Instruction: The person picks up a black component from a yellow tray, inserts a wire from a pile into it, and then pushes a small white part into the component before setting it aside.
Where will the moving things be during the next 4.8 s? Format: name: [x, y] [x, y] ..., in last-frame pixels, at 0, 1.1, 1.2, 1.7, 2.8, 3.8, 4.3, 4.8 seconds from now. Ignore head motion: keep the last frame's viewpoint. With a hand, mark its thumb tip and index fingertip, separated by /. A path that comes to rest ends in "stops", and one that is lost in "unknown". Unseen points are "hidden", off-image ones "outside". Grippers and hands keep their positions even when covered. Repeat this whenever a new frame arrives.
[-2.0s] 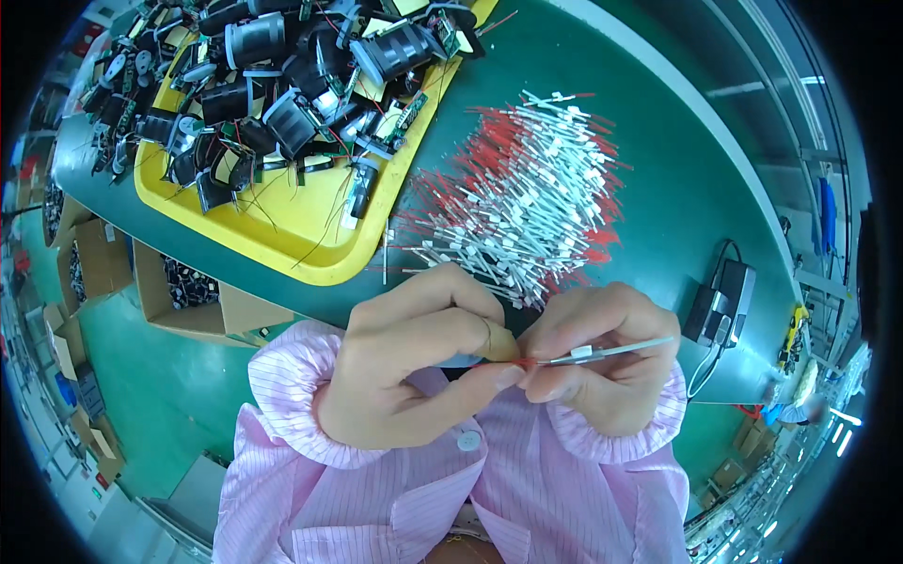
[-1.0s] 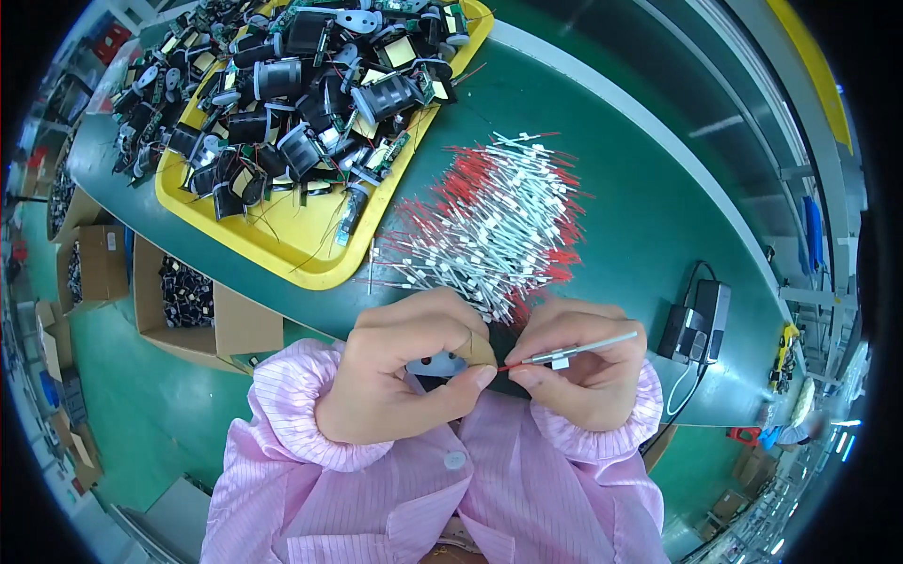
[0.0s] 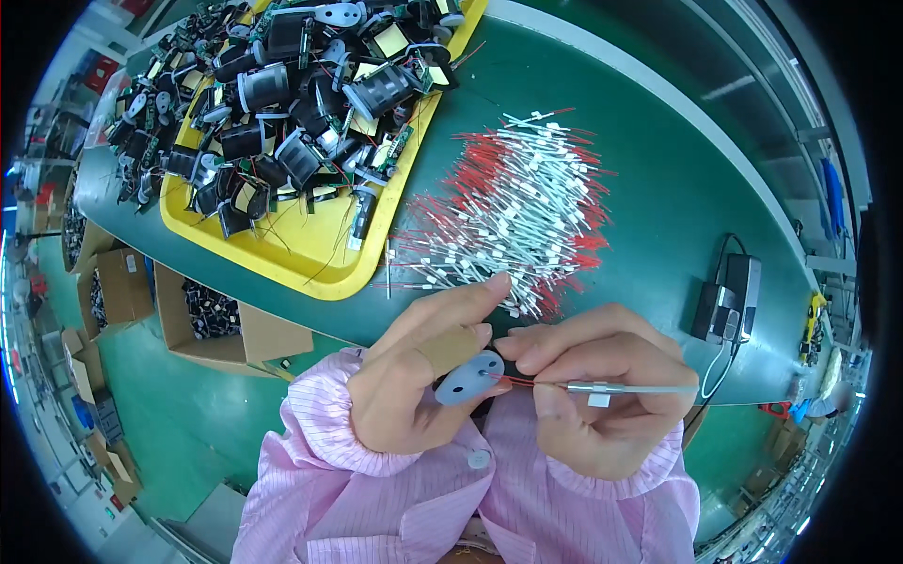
black component with grey cap: [468, 376] [466, 361] [463, 356] [448, 341] [458, 333] [664, 46] stops
black component with grey cap: [363, 216] [363, 216] [363, 216] [363, 216] [363, 216] [295, 252] [289, 272] [433, 291]
white sleeved wire with red leads: [595, 388] [558, 379] [548, 375] [498, 344] [476, 333] [678, 72] stops
white sleeved wire with red leads: hidden hidden hidden hidden hidden hidden [425, 302] [497, 326]
left hand: [508, 380]/[486, 329] [489, 371]/[484, 323] [488, 367]/[479, 323] [471, 356]/[479, 292] [473, 365]/[473, 318] [308, 256]/[278, 282] [271, 286]/[266, 262] [455, 349]/[466, 328]
right hand: [521, 387]/[537, 367] [508, 382]/[523, 365] [504, 377]/[513, 360] [506, 388]/[506, 350] [517, 357]/[522, 338] [511, 248]/[485, 229] [437, 302]/[424, 288] [522, 335]/[515, 317]

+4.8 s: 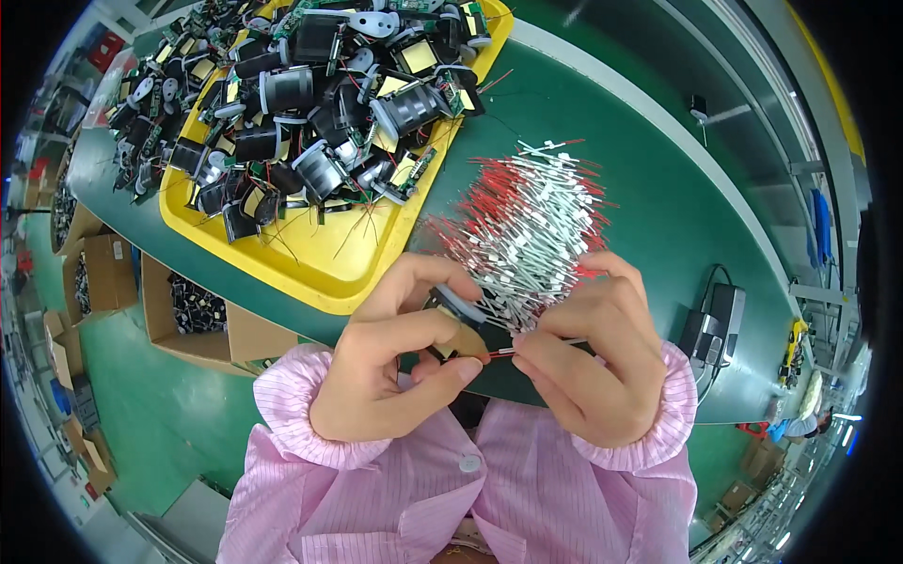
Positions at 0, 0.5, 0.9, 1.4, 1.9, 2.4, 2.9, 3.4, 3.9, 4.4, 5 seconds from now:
black component with grey cap: [451, 316] [458, 337] [457, 309] [470, 303] [505, 342] [506, 346] [514, 344] [521, 343] [530, 338] [530, 345] [464, 346]
white sleeved wire with red leads: [511, 351] [570, 366] [600, 323] [601, 315] [612, 364] [609, 356] [597, 371] [584, 390] [574, 403] [571, 380] [514, 362]
left hand: [469, 371]/[481, 352] [480, 382]/[495, 370] [450, 315]/[448, 252] [467, 340]/[449, 270] [474, 363]/[474, 343] [468, 367]/[467, 348] [459, 368]/[458, 350] [452, 373]/[457, 352] [461, 357]/[466, 357] [496, 373]/[464, 365] [462, 383]/[485, 334]
right hand: [531, 359]/[531, 345] [506, 388]/[514, 369] [535, 346]/[542, 334] [541, 332]/[546, 324] [541, 372]/[556, 364] [539, 368]/[552, 361] [519, 378]/[534, 366] [515, 383]/[537, 371] [515, 383]/[531, 373] [504, 381]/[521, 350] [525, 392]/[537, 360]

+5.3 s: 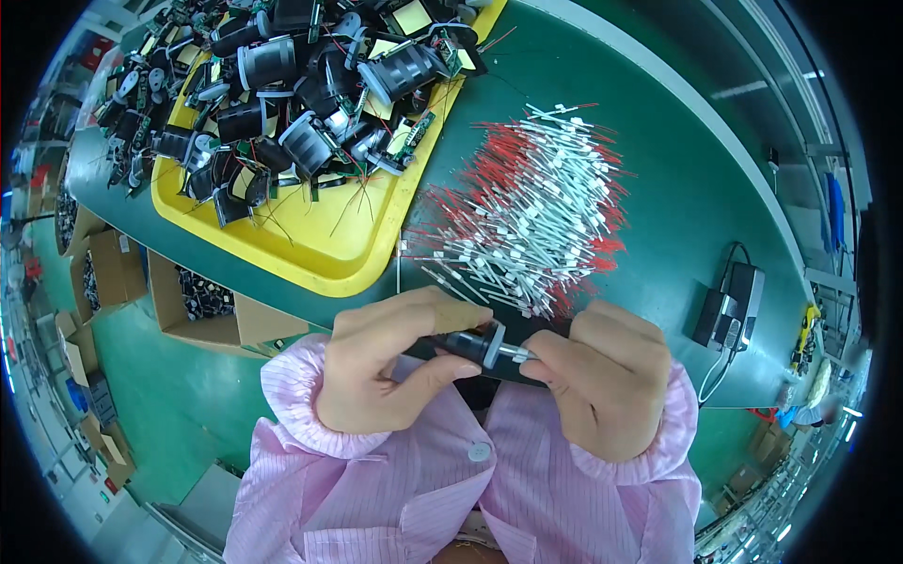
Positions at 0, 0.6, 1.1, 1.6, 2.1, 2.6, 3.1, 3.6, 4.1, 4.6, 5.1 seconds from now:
black component with grey cap: [473, 343] [575, 169] [679, 51] [770, 159] stops
black component with grey cap: [332, 180] [322, 172] [316, 167] [298, 256] [525, 342] [524, 331] [532, 371] [535, 378] stops
white sleeved wire with red leads: [516, 352] [618, 175] [696, 62] [735, 97] stops
white sleeved wire with red leads: hidden hidden hidden [592, 227] [640, 347] [659, 356] [695, 348] [694, 374] [684, 389] [668, 396] [668, 397]
left hand: [470, 366]/[478, 312] [396, 230]/[348, 176] [328, 178]/[299, 126] [314, 309]/[235, 212] [542, 355]/[552, 347] [537, 356]/[545, 348] [546, 402]/[526, 330] [540, 416]/[522, 343] [539, 413]/[504, 347] [533, 408]/[498, 348] [530, 407]/[491, 354]
right hand: [530, 366]/[542, 339] [624, 174]/[640, 187] [691, 53]/[691, 51] [594, 224]/[599, 214] [620, 331]/[632, 311] [560, 364]/[573, 345] [584, 364]/[598, 344] [572, 381]/[594, 367] [553, 390]/[577, 375] [549, 395]/[572, 384] [547, 400]/[569, 388]

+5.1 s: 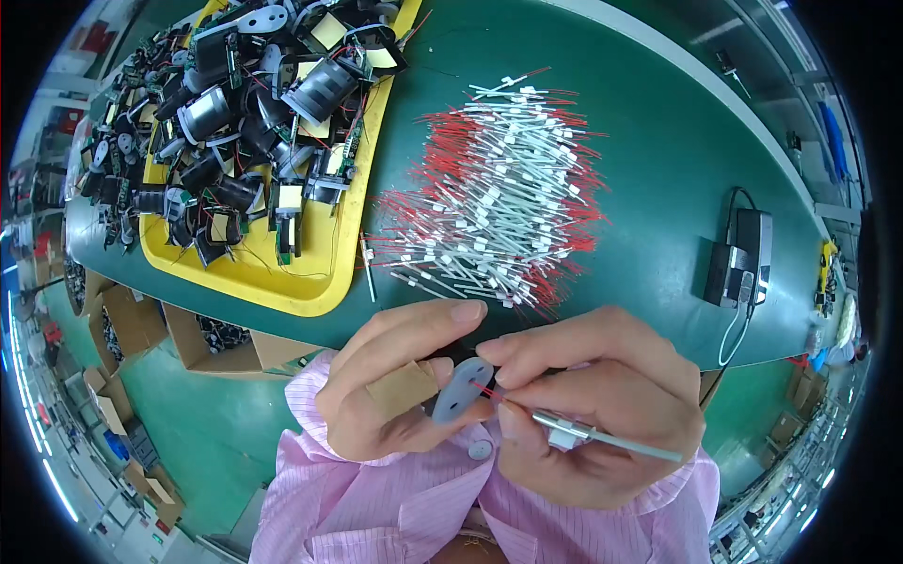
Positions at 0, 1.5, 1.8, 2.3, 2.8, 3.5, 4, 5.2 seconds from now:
black component with grey cap: [460, 386] [398, 364] [397, 348] [397, 337] [652, 15] [670, 2] stops
black component with grey cap: [288, 234] [288, 234] [288, 234] [288, 234] [286, 231] [285, 343] [470, 357] [474, 364]
white sleeved wire with red leads: [569, 427] [462, 369] [452, 352] [441, 338] [671, 27] [689, 28] stops
white sleeved wire with red leads: hidden hidden hidden hidden hidden hidden [564, 343] [605, 366]
left hand: [502, 406]/[438, 359] [471, 367]/[455, 303] [456, 361]/[456, 305] [464, 355]/[462, 307] [288, 231]/[276, 201] [268, 346]/[238, 318] [501, 363]/[519, 358] [508, 374]/[481, 322]
right hand: [505, 402]/[521, 388] [531, 372]/[526, 329] [508, 358]/[510, 341] [492, 347]/[505, 339] [670, 22]/[662, 28] [566, 213]/[573, 216] [586, 339]/[579, 333] [531, 369]/[537, 352]

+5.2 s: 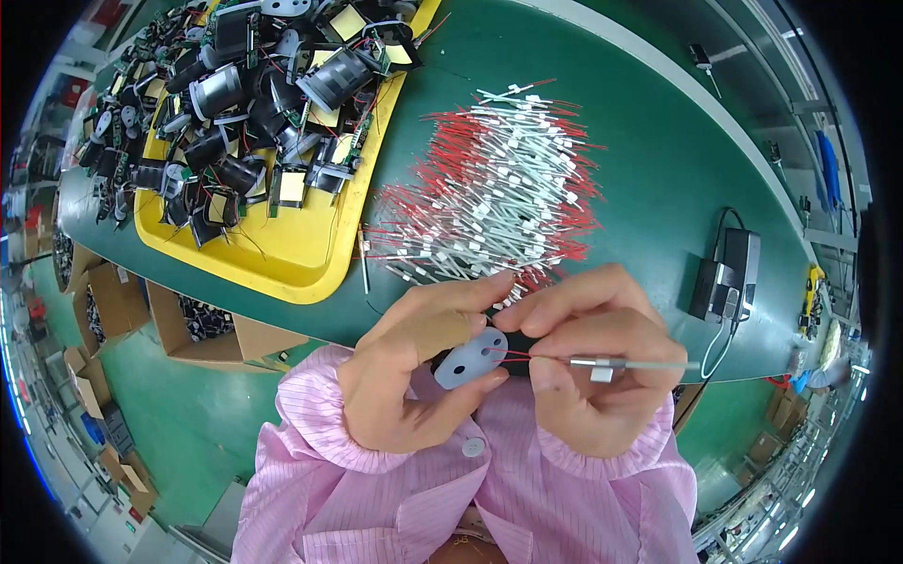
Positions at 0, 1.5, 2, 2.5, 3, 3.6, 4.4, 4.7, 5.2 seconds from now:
black component with grey cap: [468, 360] [467, 360] [457, 353] [425, 276] [412, 285] [435, 362] [587, 115] [646, 13] [715, 61]
black component with grey cap: [289, 188] [289, 188] [289, 188] [289, 188] [289, 188] [289, 188] [289, 188] [292, 185] [281, 217]
white sleeved wire with red leads: [601, 364] [569, 404] [514, 364] [467, 295] [450, 291] [483, 366] [631, 134] [659, 30] [727, 87]
left hand: [501, 372]/[481, 316] [497, 378]/[481, 317] [482, 354]/[483, 286] [449, 309]/[455, 270] [416, 305]/[416, 271] [453, 382]/[441, 322] [319, 225]/[304, 203] [288, 185]/[275, 164] [270, 220]/[247, 223]
right hand: [527, 365]/[536, 347] [521, 375]/[530, 364] [527, 396]/[528, 355] [496, 306]/[506, 293] [479, 299]/[488, 291] [515, 380]/[518, 346] [649, 138]/[644, 145] [662, 23]/[655, 29] [485, 306]/[487, 296]

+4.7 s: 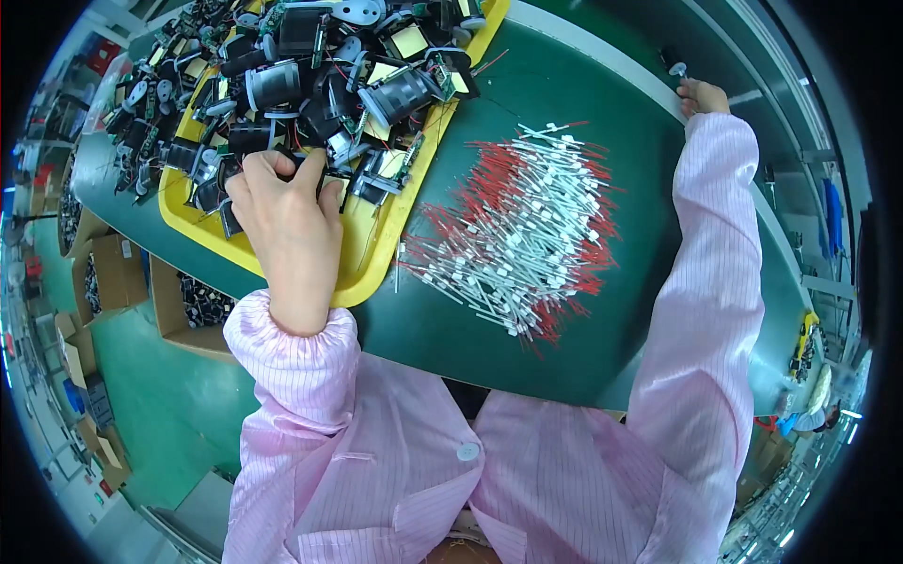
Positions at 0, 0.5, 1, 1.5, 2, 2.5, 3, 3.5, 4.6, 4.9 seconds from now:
black component with grey cap: [673, 62] [732, 129] stops
black component with grey cap: [332, 189] [323, 218] [311, 278] [453, 307] [453, 328] [476, 347] [481, 363] [479, 368] [486, 366] [474, 362]
white sleeved wire with red leads: [683, 79] [739, 151] stops
white sleeved wire with red leads: hidden hidden [494, 293] [539, 349] [570, 361] [606, 343] [590, 390] [590, 395] [554, 422] [538, 371]
left hand: [327, 188]/[319, 166] [310, 220]/[289, 220] [313, 284]/[312, 291] [487, 365]/[492, 364] [501, 373]/[512, 362] [482, 357]/[485, 294] [503, 373]/[479, 313] [496, 376]/[479, 325] [494, 365]/[484, 319] [480, 357]/[492, 325]
right hand: [686, 71]/[678, 76] [503, 324]/[507, 315] [507, 303]/[514, 287] [580, 344]/[583, 342] [522, 377]/[526, 357] [548, 357]/[553, 346] [530, 376]/[541, 366] [540, 383]/[548, 376] [522, 379]/[536, 375] [526, 388]/[536, 351]

